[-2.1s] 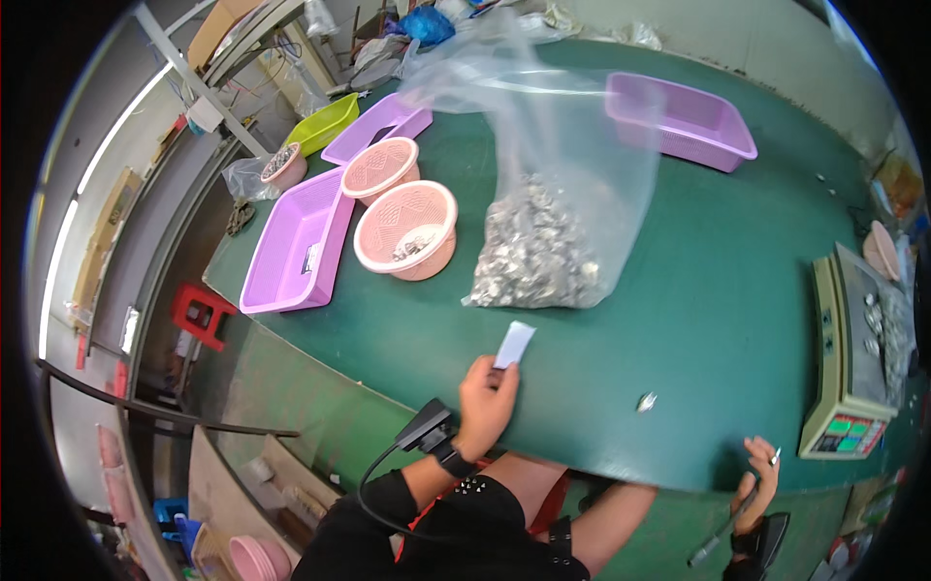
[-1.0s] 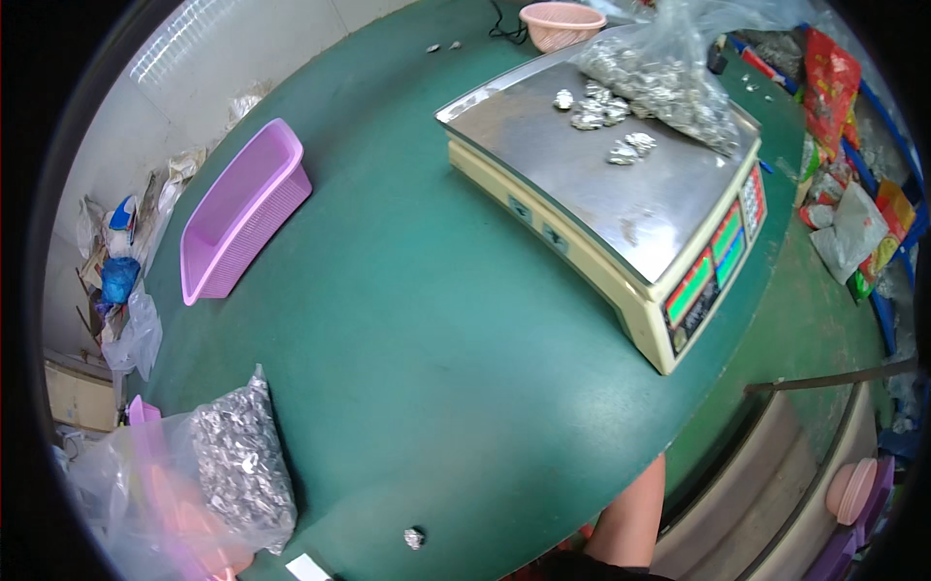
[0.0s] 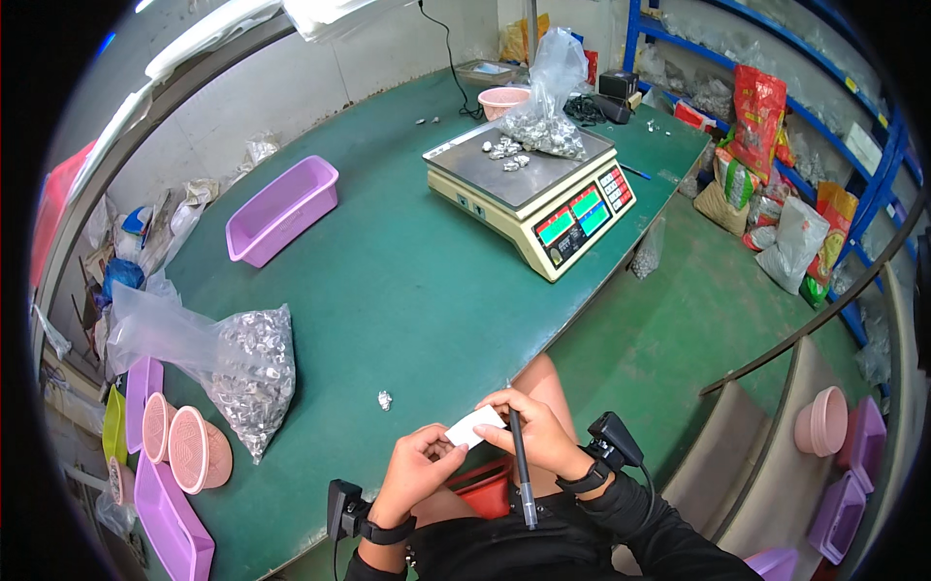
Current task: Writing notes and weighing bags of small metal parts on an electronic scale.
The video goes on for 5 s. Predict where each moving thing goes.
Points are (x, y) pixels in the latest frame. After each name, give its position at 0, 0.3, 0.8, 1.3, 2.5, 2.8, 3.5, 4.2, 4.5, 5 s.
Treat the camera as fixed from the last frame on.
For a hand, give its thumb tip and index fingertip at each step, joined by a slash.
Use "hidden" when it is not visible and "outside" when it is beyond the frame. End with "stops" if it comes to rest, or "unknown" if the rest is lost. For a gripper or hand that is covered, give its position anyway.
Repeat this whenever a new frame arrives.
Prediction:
white paper slip: (474, 427) (463, 356) (454, 346) (449, 354) (450, 373) stops
black pen: (521, 462) (489, 391) (463, 367) (467, 373) (527, 330) (488, 337) (490, 335) stops
small shiny metal part: (384, 399) (363, 385) (334, 365) (344, 361) stops
left hand: (463, 449)/(457, 444) (397, 414)/(391, 394) (340, 367)/(330, 347) (433, 363)/(428, 360) (466, 415)/(446, 385) (471, 414)/(449, 388) stops
right hand: (480, 435)/(479, 407) (475, 358)/(476, 344) (463, 349)/(468, 335) (464, 352)/(468, 342) (468, 339)/(462, 342) (435, 365)/(445, 363) (444, 365)/(455, 364) (447, 363)/(457, 361) stops

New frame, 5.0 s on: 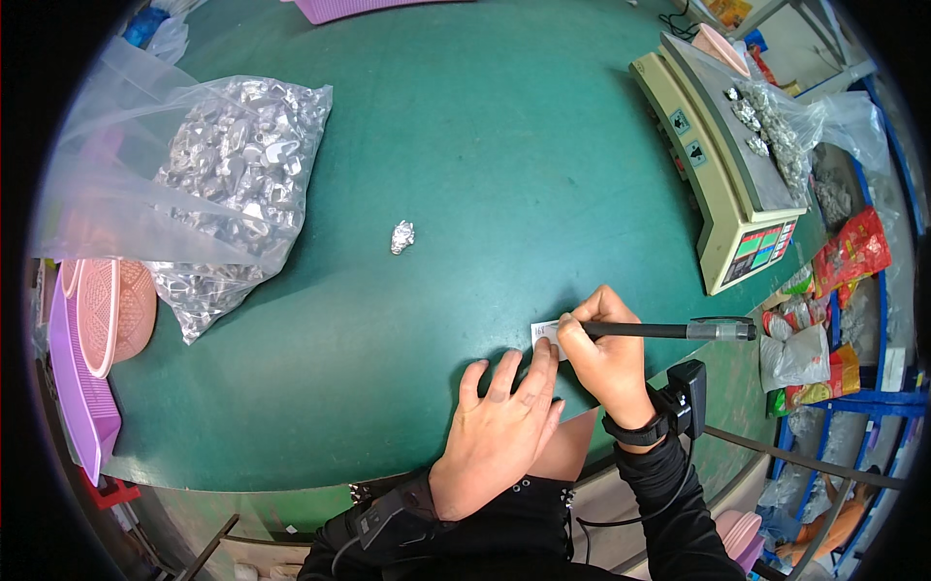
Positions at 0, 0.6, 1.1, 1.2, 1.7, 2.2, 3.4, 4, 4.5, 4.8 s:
black pen: (656, 330) (655, 325) (659, 324) (660, 322) (690, 343) (635, 391) (660, 349) (663, 349) stops
right hand: (567, 319)/(581, 327) (567, 321)/(582, 329) (570, 314)/(584, 325) (570, 314)/(583, 325) (604, 313)/(608, 320) (612, 324)/(601, 321) (570, 340)/(587, 349) (574, 338)/(592, 347) stops

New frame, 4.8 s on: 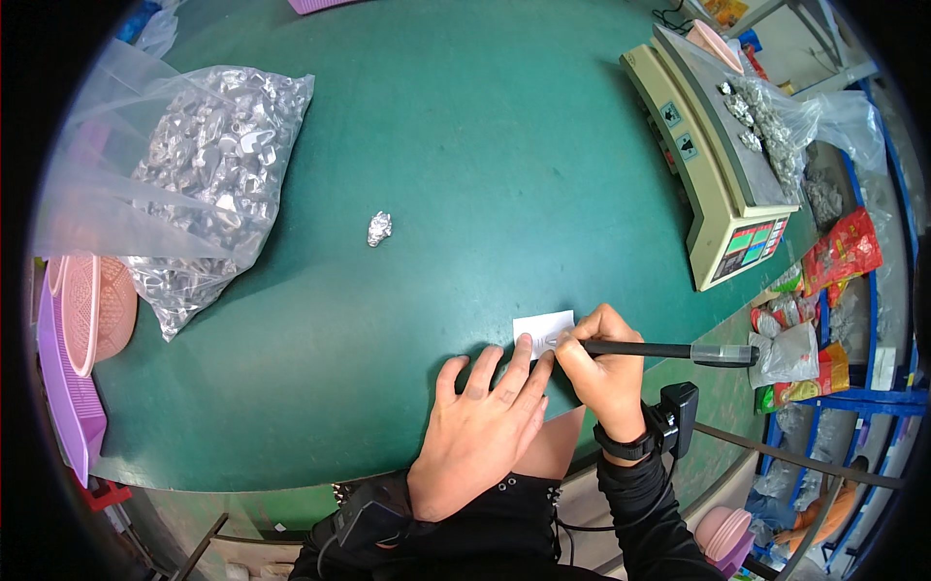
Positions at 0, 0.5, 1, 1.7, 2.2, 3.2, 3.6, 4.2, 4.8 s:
black pen: (656, 350) (656, 340) (642, 288) (618, 281) stops
small clear bag of metal parts: (780, 129) (780, 129) (780, 129) (780, 129) (766, 126) (534, 92) (557, 87) (569, 109) (569, 109)
handful of shiny metal parts: (742, 112) (742, 112) (742, 112) (742, 112) (742, 112) (742, 112) (742, 112) (742, 112) (720, 118)
left hand: (538, 404)/(540, 360) (537, 404)/(541, 359) (526, 394)/(530, 354) (458, 383)/(451, 369) (469, 407)/(467, 390) (588, 476)/(564, 462) (607, 88)/(568, 128) (628, 132)/(562, 127) (613, 313)/(613, 369)
right hand: (565, 336)/(582, 345) (573, 333)/(588, 342) (634, 334)/(651, 351) (734, 305)/(755, 288) (797, 85)/(785, 90) (611, 63)/(583, 80) (680, 102)/(650, 83) (735, 141)/(730, 104) (708, 125)/(704, 96)

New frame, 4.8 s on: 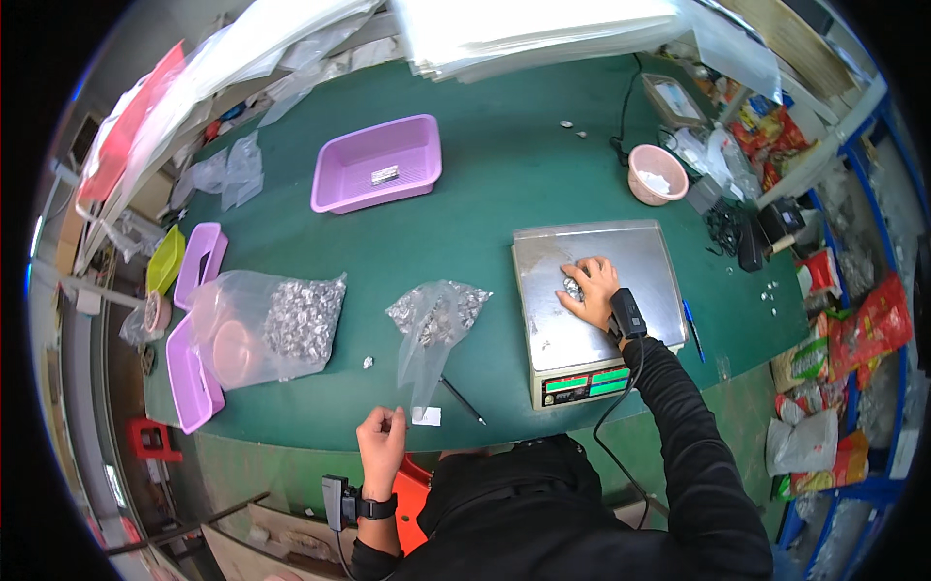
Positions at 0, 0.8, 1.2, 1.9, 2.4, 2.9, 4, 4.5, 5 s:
handful of shiny metal parts: (575, 288) (604, 254) (475, 344) hidden hidden hidden hidden hidden hidden
few shiny metal parts: hidden hidden (546, 263) (546, 263) (545, 250) (550, 283) hidden hidden hidden
few shiny metal parts: hidden hidden (577, 271) (577, 271) (583, 259) (579, 242) (430, 312) hidden hidden
left hand: (399, 411)/(398, 427) (407, 351)/(394, 347) (399, 321)/(389, 342) (536, 346)/(529, 328) (546, 265)/(541, 255) (546, 278)/(550, 280) (396, 386)/(379, 366) (258, 360)/(253, 345) unknown
right hand: (563, 295)/(568, 269) (597, 236)/(599, 245) (483, 312)/(474, 327) (580, 313)/(575, 297) (582, 265)/(586, 259) (565, 252)/(578, 243) (432, 291)/(429, 286) (572, 355)/(578, 307) unknown

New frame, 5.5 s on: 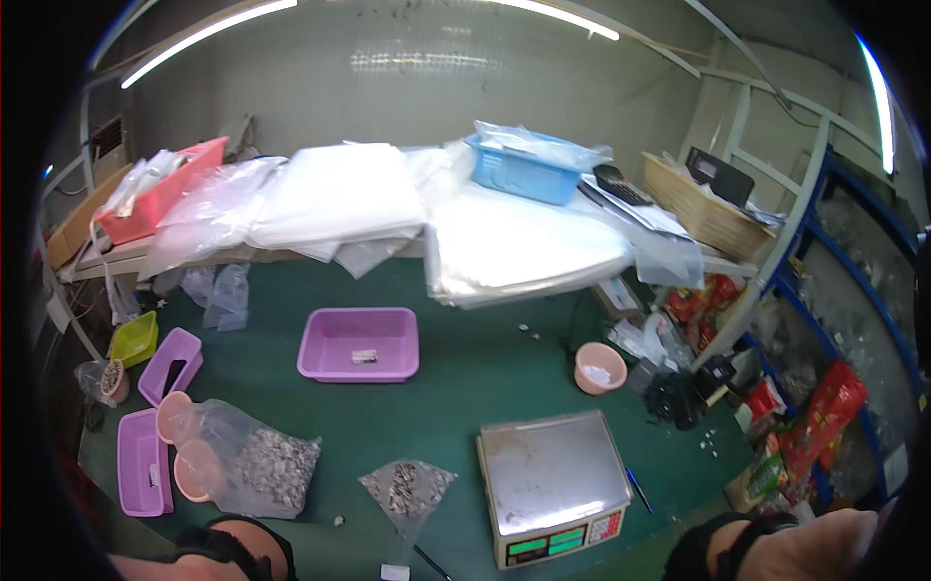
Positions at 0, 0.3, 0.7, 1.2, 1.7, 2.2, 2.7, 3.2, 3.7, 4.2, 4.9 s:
oval shiny metal part: (522, 330) (522, 330) (522, 330) (522, 330) (522, 330) (513, 345) (500, 367) (560, 468) (507, 517) (374, 542) (364, 559)
small shiny metal part: (535, 336) (535, 336) (535, 336) (535, 336) (540, 331) (544, 353) (549, 394) (557, 472) (534, 505) (433, 536) (361, 560)
left hand: outside outside/(172, 568) (479, 517)/(484, 507) (492, 580)/(489, 576) outside outside outside (546, 499)/(536, 484) (494, 525)/(493, 512) (369, 540)/(382, 528) (346, 550)/(366, 539)
right hand: (766, 489)/(841, 445) (672, 484)/(727, 435) (620, 439)/(618, 421) (556, 349)/(548, 333) (543, 336)/(543, 330) (525, 324)/(532, 317) (506, 361)/(501, 364) (563, 460)/(541, 460) (544, 489)/(505, 493) (438, 540)/(417, 521) (771, 484)/(814, 439)

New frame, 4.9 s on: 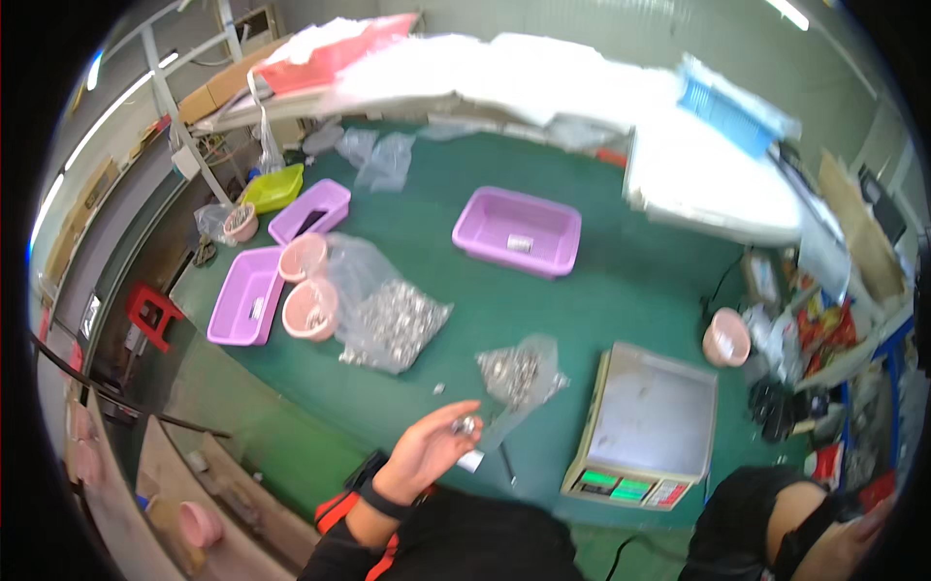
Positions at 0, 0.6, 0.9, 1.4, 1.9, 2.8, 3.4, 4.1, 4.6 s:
oval shiny metal part: (470, 424) (481, 419) (492, 426) (501, 420) (440, 451) (228, 293) (230, 232) (224, 245) (259, 313)
small shiny metal part: (458, 427) (444, 435) (455, 437) (451, 428) (317, 362) (232, 306) hidden hidden hidden
left hand: (451, 412)/(475, 407) (482, 438)/(477, 388) (490, 432)/(501, 404) (473, 420)/(505, 420) (437, 447)/(449, 450) (227, 289)/(235, 287) (228, 234)/(230, 233) (222, 249)/(225, 245) (257, 321)/(262, 309)

